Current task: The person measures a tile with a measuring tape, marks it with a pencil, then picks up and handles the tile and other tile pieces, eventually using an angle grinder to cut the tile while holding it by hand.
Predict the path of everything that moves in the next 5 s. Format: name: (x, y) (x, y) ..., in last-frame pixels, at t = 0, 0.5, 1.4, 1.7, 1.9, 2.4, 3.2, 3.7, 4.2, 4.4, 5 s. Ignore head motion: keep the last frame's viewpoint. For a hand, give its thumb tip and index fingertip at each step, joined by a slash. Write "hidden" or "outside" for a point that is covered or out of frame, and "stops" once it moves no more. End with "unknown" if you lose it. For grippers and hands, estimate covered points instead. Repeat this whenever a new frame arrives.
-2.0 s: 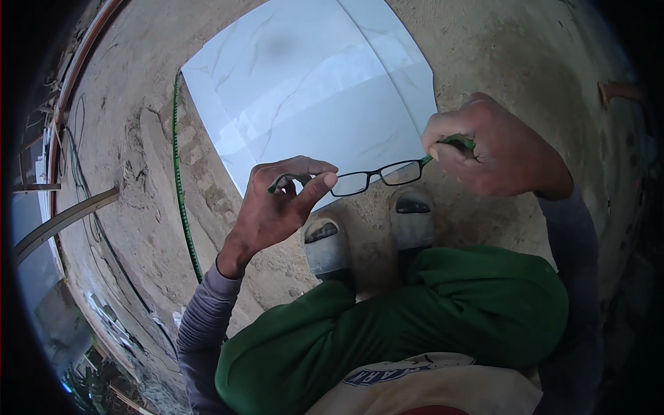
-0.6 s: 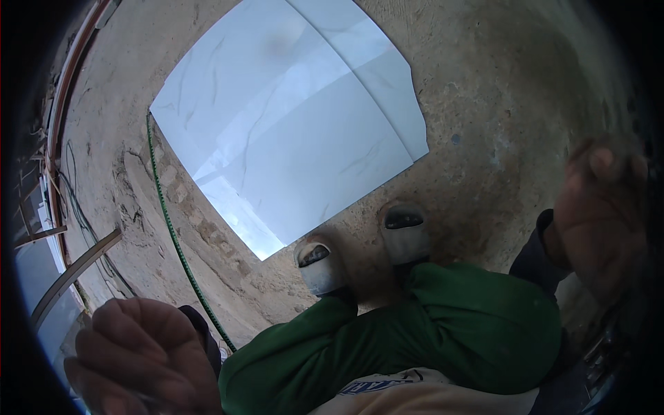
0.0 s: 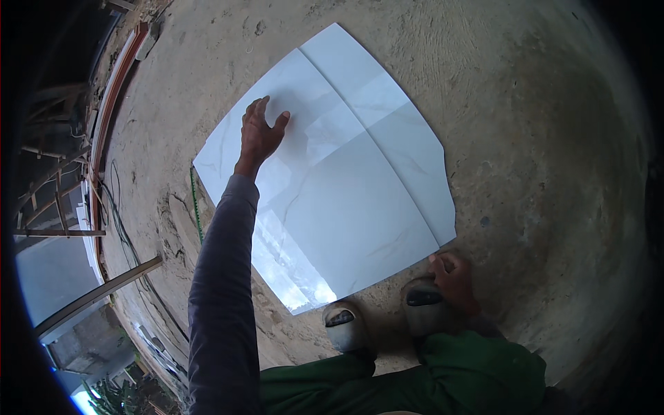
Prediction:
white marble tile with straight edges: (311, 187) (318, 182) (326, 195) (324, 197) (322, 199) (318, 186) stops
short dark pencil: hidden hidden hidden hidden hidden (493, 226) (339, 50) hidden hidden hidden hidden
left hand: (287, 115)/(269, 98) (315, 64)/(286, 56) (345, 88)/(307, 62) (362, 130)/(327, 96) (360, 152)/(327, 114) unknown
right hand: (435, 257)/(436, 265) (436, 253)/(436, 261) (433, 250)/(434, 257) (430, 254)/(431, 257) (432, 254)/(433, 256) (490, 224)/(493, 216) (328, 54)/(336, 60) (312, 40)/(325, 35) (308, 45)/(309, 43) (320, 63)/(322, 61) (459, 267)/(462, 263)

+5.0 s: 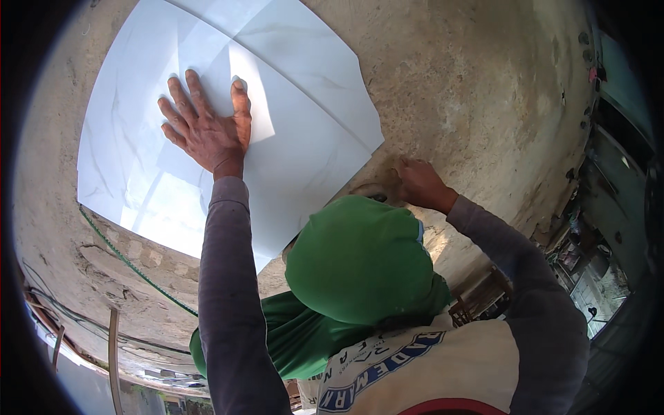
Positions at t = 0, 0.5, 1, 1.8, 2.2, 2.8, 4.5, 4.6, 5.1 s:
short dark pencil: hidden outside outside (260, 23) hidden hidden hidden hidden hidden
left hand: (241, 85)/(191, 72) (240, 89)/(192, 74) (250, 85)/(202, 68) (245, 89)/(196, 73) (241, 91)/(192, 75) (236, 89)/(187, 76) (242, 88)/(193, 73) (240, 88)/(191, 74) (196, 52)/(148, 49)
right hand: (393, 167)/(395, 163) outside outside (260, 26)/(265, 28) outside (187, 31)/(184, 27) (214, 38)/(215, 31) (334, 128)/(338, 121) (406, 180)/(407, 180)

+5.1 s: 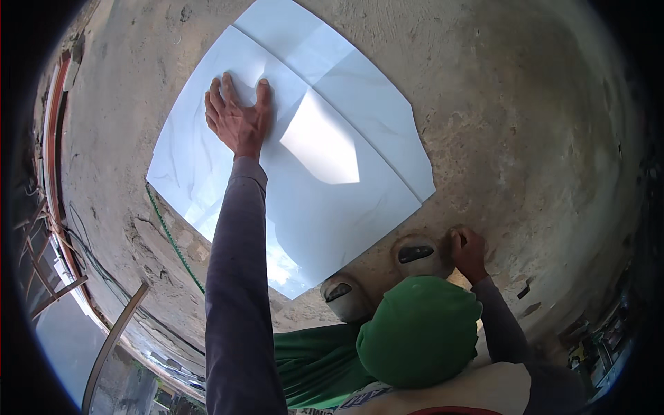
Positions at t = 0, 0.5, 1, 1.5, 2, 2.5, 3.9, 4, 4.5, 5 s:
white marble tile with straight edges: (275, 166) (271, 177) (272, 181) (274, 170) (270, 166) (278, 159) (257, 409) (269, 411) (348, 384) (412, 379)
left hand: (267, 86)/(227, 74) (249, 58)/(203, 53) (248, 147)/(216, 119) (268, 249)/(235, 253) (279, 249)/(258, 256) (252, 257)/(247, 249) outside outside outside (428, 389)/(422, 388)
right hand: (454, 234)/(454, 235) (447, 231)/(451, 237) (451, 232)/(457, 235) (385, 193)/(388, 174) (383, 194)/(394, 172) (390, 189)/(407, 196) outside/(263, 397) outside/(284, 404) (376, 391)/(372, 387) (381, 378)/(380, 378)

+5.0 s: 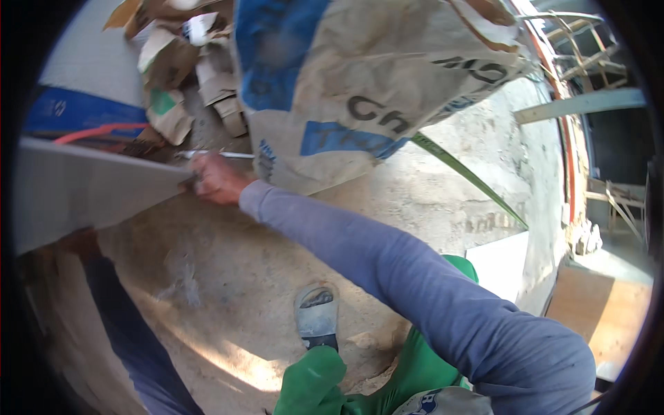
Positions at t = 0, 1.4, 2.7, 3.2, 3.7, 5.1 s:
green measuring tape strip: (451, 161) (451, 161) (540, 191) (557, 255) hidden (412, 318)
short dark pencil: hidden hidden (519, 320) hidden hidden (440, 354)
left hand: (66, 226)/(69, 208) (444, 259)/(434, 255) (557, 223)/(551, 216) (562, 292)/(560, 282) (540, 250)/(535, 241) (452, 222)/(447, 217)
right hand: (190, 190)/(186, 184) (463, 310)/(460, 312) (522, 316)/(514, 315) (557, 325)/(548, 324) (506, 347)/(501, 354) (442, 349)/(436, 353)

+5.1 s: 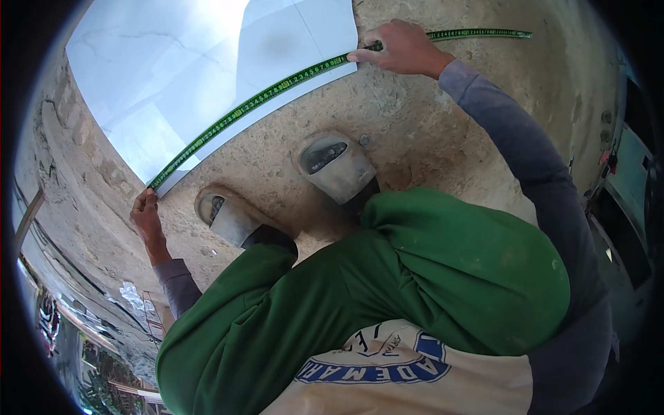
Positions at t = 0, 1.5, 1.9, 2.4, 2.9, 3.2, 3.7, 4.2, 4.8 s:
green measuring tape strip: (311, 73) hidden hidden hidden hidden outside outside outside (226, 20)
left hand: (149, 190)/(151, 189) outside outside outside outside outside (189, 149)/(180, 111) (159, 128)/(152, 134) (156, 119)/(139, 99)

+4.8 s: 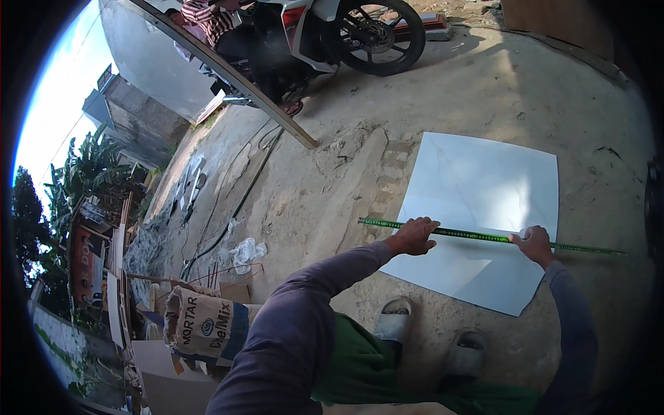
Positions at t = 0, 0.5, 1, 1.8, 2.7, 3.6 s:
green measuring tape strip: (488, 238) (499, 239) (498, 264) (503, 267) (465, 258) (465, 258)
short dark pencil: hidden hidden hidden (510, 305) (505, 238) hidden
left hand: (434, 244)/(438, 226) (437, 235)/(436, 230) (441, 245)/(441, 238) (479, 257)/(478, 255) (472, 233)/(469, 237) (321, 276)/(326, 283)
right hand: (512, 240)/(529, 244) (523, 244)/(541, 251) (518, 292)/(526, 288) (501, 314)/(503, 313) (500, 240)/(503, 236) (499, 218)/(497, 206)

